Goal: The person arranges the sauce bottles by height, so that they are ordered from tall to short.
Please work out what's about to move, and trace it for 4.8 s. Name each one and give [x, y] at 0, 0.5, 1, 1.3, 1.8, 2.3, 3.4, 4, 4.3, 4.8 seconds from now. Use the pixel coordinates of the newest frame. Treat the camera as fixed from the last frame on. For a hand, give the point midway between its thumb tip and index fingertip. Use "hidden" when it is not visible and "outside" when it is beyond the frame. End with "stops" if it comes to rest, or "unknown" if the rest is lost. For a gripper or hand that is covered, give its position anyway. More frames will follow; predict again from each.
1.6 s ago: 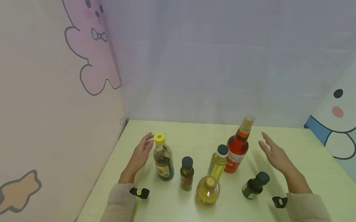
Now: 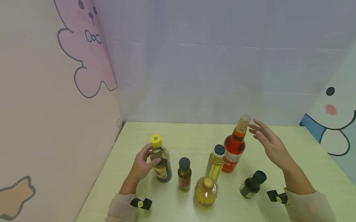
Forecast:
tall red bottle with gold cap: [234, 148] [234, 148] [234, 148] [235, 148] [234, 148] [234, 148] [234, 144] [231, 139] [233, 136] [226, 129]
right hand: [254, 126] [248, 129] [243, 128] [242, 128] [240, 127] [239, 127] [239, 123] [236, 117] [236, 113] [230, 107]

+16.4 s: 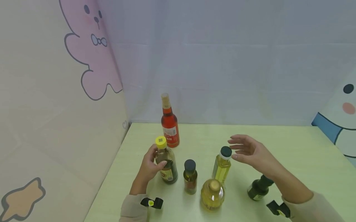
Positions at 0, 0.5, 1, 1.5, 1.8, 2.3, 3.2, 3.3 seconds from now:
dark sauce bottle with yellow cap: [166, 162] [166, 162] [167, 161] [166, 161] [166, 160] [170, 157] [179, 145] [180, 144]
left hand: [164, 153] [164, 153] [164, 152] [163, 151] [163, 150] [167, 147] [178, 135] [178, 134]
right hand: [231, 147] [227, 152] [225, 153] stops

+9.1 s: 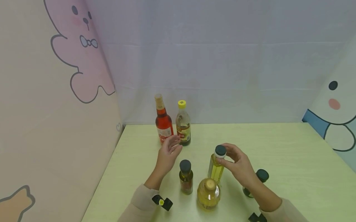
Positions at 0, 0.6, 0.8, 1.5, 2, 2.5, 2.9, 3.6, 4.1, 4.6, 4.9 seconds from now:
slim yellow oil bottle with dark green cap: [217, 164] [217, 164] [217, 164] [217, 164] [217, 164] [217, 164] [217, 163] [217, 162] [218, 157] [218, 150] [219, 144]
left hand: [178, 140] [179, 149] [179, 152] [181, 167] [186, 175] stops
right hand: [218, 153] [218, 153] [218, 153] [218, 153] [218, 153] [218, 153] [218, 152] [219, 151] [219, 145] [219, 136] [221, 129]

